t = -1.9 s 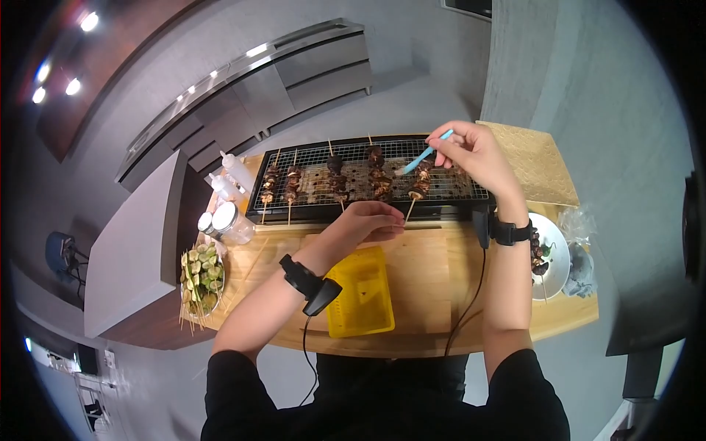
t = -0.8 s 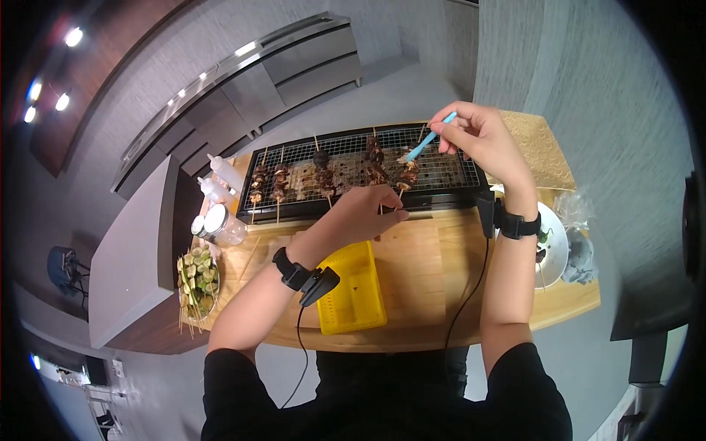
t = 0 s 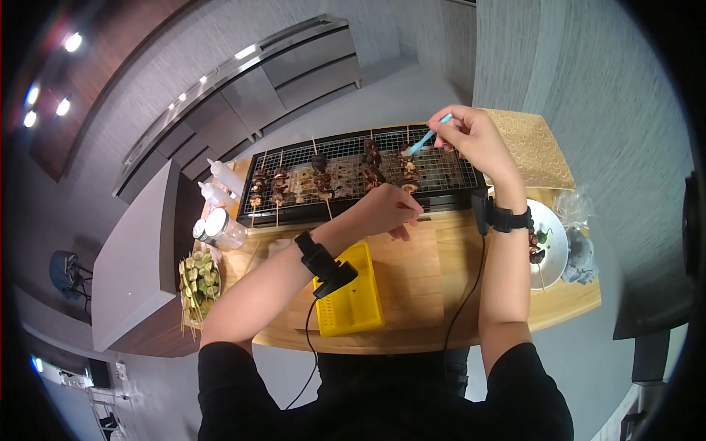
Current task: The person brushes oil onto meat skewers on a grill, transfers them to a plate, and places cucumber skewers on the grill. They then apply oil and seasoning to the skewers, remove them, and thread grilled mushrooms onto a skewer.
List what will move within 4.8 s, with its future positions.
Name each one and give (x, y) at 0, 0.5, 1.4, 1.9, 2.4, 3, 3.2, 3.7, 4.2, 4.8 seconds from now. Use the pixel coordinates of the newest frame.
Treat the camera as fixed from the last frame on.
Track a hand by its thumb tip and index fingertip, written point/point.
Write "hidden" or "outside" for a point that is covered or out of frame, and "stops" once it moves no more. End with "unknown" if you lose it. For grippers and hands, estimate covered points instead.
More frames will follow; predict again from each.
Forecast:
light blue basting brush: (427, 136) (428, 133) (436, 147) (442, 154) (440, 142) (439, 130) (438, 127) (437, 108) (394, 175) (465, 263)
left hand: (413, 212)/(418, 218) (422, 208)/(425, 212) (426, 205)/(434, 200) (426, 201)/(433, 199) (425, 202)/(433, 199) (428, 204)/(434, 201) (431, 206)/(436, 203) (363, 215)/(384, 213) (285, 217)/(286, 232) (301, 223)/(297, 238)
right hand: (434, 127)/(431, 129) (436, 124)/(432, 126) (441, 139)/(440, 141) (447, 136)/(448, 141) (448, 124)/(449, 132) (448, 117)/(448, 124) (446, 117)/(448, 123) (459, 99)/(457, 101) (454, 187)/(447, 173) (482, 286)/(484, 269)

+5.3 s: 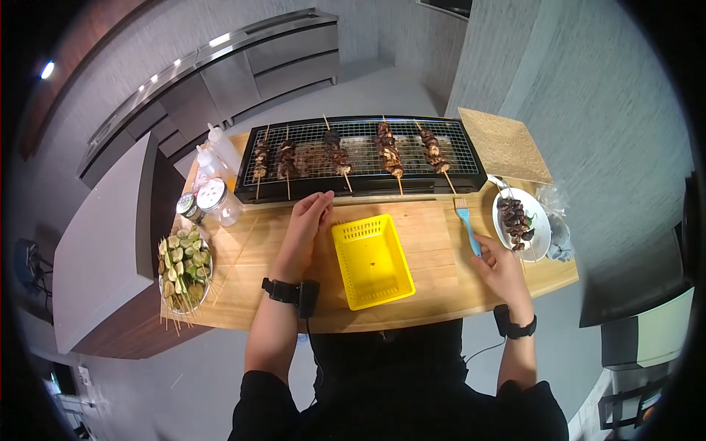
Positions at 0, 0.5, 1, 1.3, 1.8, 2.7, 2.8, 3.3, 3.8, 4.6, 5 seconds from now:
grilled meat skewer: (434, 151) (434, 151) (416, 149) (414, 152) (411, 151) (416, 148) (416, 148) (469, 129) (522, 144) (515, 149) (515, 149)
grilled meat skewer: (388, 150) (388, 150) (388, 150) (388, 150) (389, 150) (396, 149) (396, 149) (451, 134) (509, 145) (504, 149) (504, 149)
grilled meat skewer: (336, 152) (336, 152) (336, 152) (336, 152) (347, 150) (378, 154) (377, 155) (432, 131) (493, 146) stops
left hand: (332, 193)/(329, 211) (296, 188)/(297, 210) (340, 195)/(347, 202) (352, 185)/(356, 194) (366, 183)/(367, 195) (392, 185)/(392, 196) (394, 185)/(395, 195) (452, 165)/(451, 173) (508, 169)/(509, 174) (485, 189)/(487, 190) (305, 180)/(313, 185)
right hand: (476, 261)/(478, 240) (464, 193)/(461, 203) (420, 190)/(418, 194) (409, 189)/(405, 197) (390, 185)/(388, 196) (402, 182)/(401, 193) (406, 179)/(405, 190) (461, 160)/(459, 174) (511, 165)/(511, 173) (489, 177)/(480, 171) (365, 179)/(353, 177)

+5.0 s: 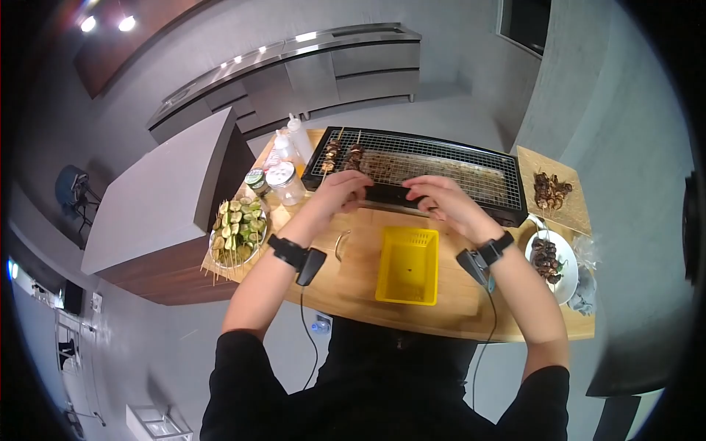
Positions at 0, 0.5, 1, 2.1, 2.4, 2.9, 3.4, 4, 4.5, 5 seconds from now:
grilled meat skewer: (353, 158) (352, 160) (362, 149) (571, 196) (570, 194) (568, 197) (568, 197) (568, 197) (568, 197) hidden
grilled meat skewer: (330, 155) (330, 155) (327, 152) (554, 188) (555, 190) (561, 193) (561, 193) (561, 193) (561, 193) hidden
dark meat skewer: (539, 259) (539, 259) (539, 259) (539, 259) (539, 259) (539, 259) (539, 259) (539, 259) (540, 262) (528, 233)
dark meat skewer: (550, 261) (550, 261) (550, 261) (550, 261) (550, 261) (550, 261) (550, 261) (554, 267) (555, 271) (565, 259)
left hand: (365, 180)/(371, 185) (317, 182)/(328, 189) (327, 176)/(331, 177) (548, 213)/(546, 218) (549, 212)/(544, 218) (516, 225)/(521, 230) (463, 279)/(469, 282) (535, 311)/(538, 310) (540, 300)/(537, 309) (512, 281)/(507, 296)
right hand: (416, 190)/(406, 186) (343, 182)/(344, 190) (359, 174)/(356, 178) (553, 206)/(551, 215) (558, 208)/(556, 214) (579, 252)/(572, 254) (563, 299)/(563, 297) (550, 300)/(552, 305) (550, 305)/(543, 311) (550, 297)/(542, 303)

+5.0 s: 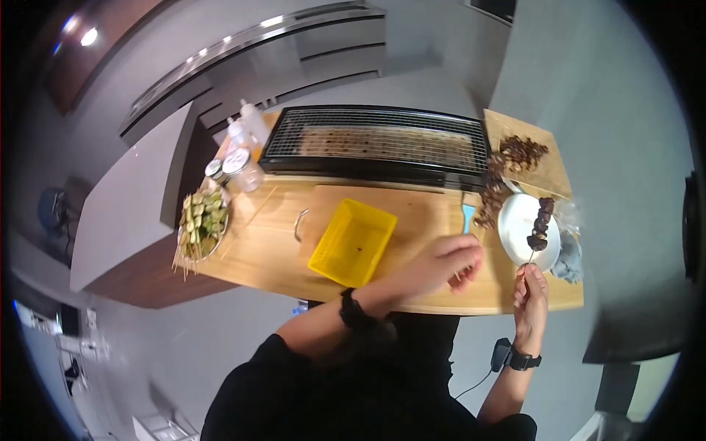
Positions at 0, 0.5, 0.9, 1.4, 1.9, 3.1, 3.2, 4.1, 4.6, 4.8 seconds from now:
dark meat skewer: (492, 196) (291, 113) (291, 130) stops
dark meat skewer: (542, 224) (383, 114) (323, 122) (321, 126) stops
cucumber slice skewer: hidden hidden hidden hidden (171, 224) (182, 226) (182, 226) (284, 119) (356, 124) (363, 125)
cucumber slice skewer: hidden hidden hidden hidden (193, 212) (203, 211) (202, 209) (326, 112) (397, 125) (399, 125)
left hand: (476, 250)/(473, 267) (288, 153)/(291, 163) (280, 154)/(283, 164) (287, 157)/(286, 171) (237, 219)/(242, 231) (194, 256)/(198, 262) (193, 256)/(197, 260) (286, 172)/(282, 176) (349, 164)/(344, 166) (355, 165)/(351, 168)
right hand: (527, 266)/(520, 272) (376, 172)/(369, 177) (314, 157)/(311, 161) (312, 157)/(317, 160) (286, 193)/(294, 199) (213, 239)/(219, 240) (213, 238)/(218, 240) (331, 154)/(331, 158) (394, 161)/(394, 163) (396, 159)/(395, 162)

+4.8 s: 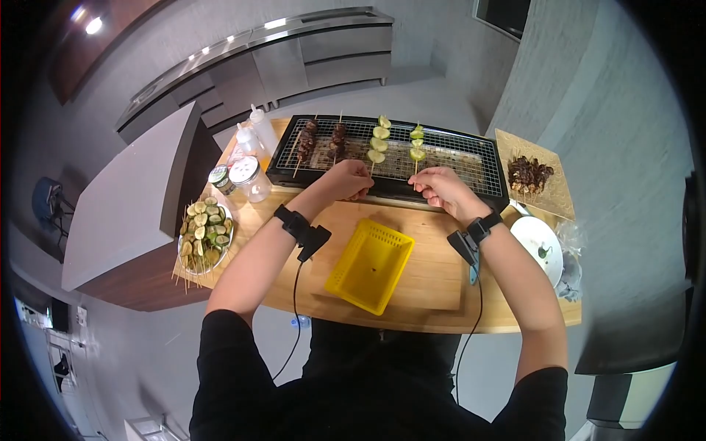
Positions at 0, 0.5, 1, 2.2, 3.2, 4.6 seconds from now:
cucumber slice skewer: hidden hidden hidden (194, 232) (441, 150) (448, 158)
cucumber slice skewer: hidden hidden hidden (216, 202) (479, 156) (478, 163)
left hand: (372, 182)/(367, 185) (370, 186)/(361, 192) (224, 228)/(223, 237) (196, 255)/(201, 256) (435, 185)/(432, 189) (430, 210)/(421, 214)
right hand: (414, 180)/(414, 182) (415, 181)/(417, 189) (288, 198)/(294, 203) (222, 245)/(227, 248) (473, 193)/(475, 197) (485, 221)/(483, 223)

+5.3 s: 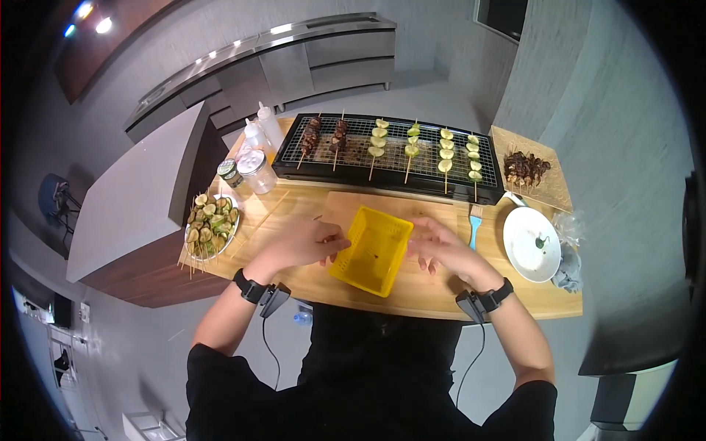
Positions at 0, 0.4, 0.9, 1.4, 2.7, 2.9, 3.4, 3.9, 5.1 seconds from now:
dark meat skewer: (310, 137) (310, 137) (307, 133) (301, 146) (300, 130) (294, 133) (290, 133) (287, 134) (292, 132)
yellow plastic basket: (372, 250) (388, 254) stops
oil squeeze bottle: (257, 138) (257, 138) (257, 138) (255, 135) (350, 90) (350, 109) (352, 118) (332, 130) (341, 113)
left hand: (345, 244)/(339, 251) (355, 231)/(356, 237) (302, 153)/(303, 170) (308, 164)/(306, 182) (301, 161)/(303, 185) (307, 164)/(314, 184) (297, 159)/(310, 173) stops
right hand: (411, 243)/(411, 225) (434, 230)/(430, 216) (339, 145)/(337, 145) (256, 141)/(265, 125) (320, 87)/(334, 83) (324, 121)/(339, 112) (336, 134)/(347, 120) (335, 141)/(333, 126) (343, 123)/(343, 107)

